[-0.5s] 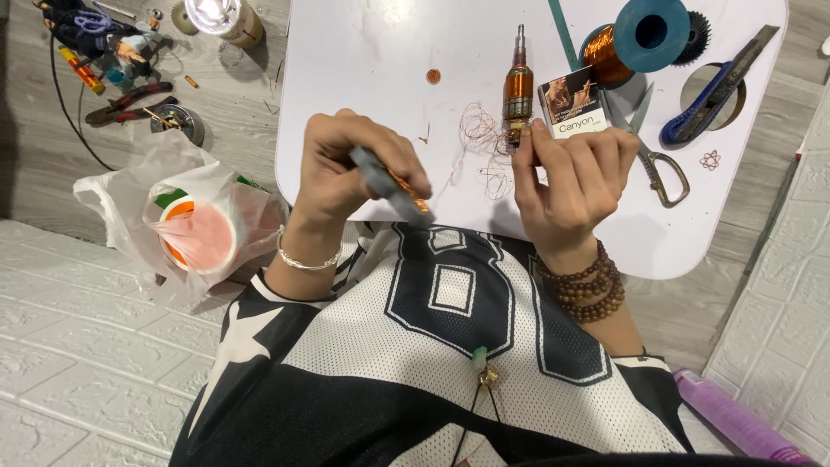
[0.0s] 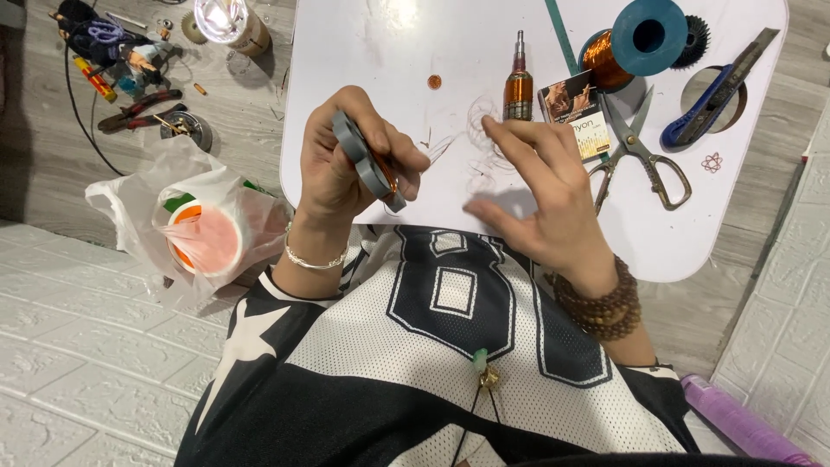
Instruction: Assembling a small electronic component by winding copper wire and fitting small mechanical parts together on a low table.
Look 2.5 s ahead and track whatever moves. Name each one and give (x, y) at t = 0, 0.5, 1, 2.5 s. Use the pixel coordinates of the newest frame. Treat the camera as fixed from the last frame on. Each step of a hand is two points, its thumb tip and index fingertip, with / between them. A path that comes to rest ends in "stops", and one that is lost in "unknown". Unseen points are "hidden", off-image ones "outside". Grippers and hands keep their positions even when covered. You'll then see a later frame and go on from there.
gray stator core with copper winding: (368, 161) (375, 159) (355, 130) (457, 168)
loose tangle of thin copper wire: (482, 153) (464, 178) (473, 168) hidden
left hand: (335, 155)/(373, 144) (343, 152)/(380, 140) (319, 133)/(356, 117) (447, 183)/(465, 170)
right hand: (464, 200)/(487, 120) (475, 183)/(476, 167) (515, 170)/(514, 161) (484, 165)/(486, 160)

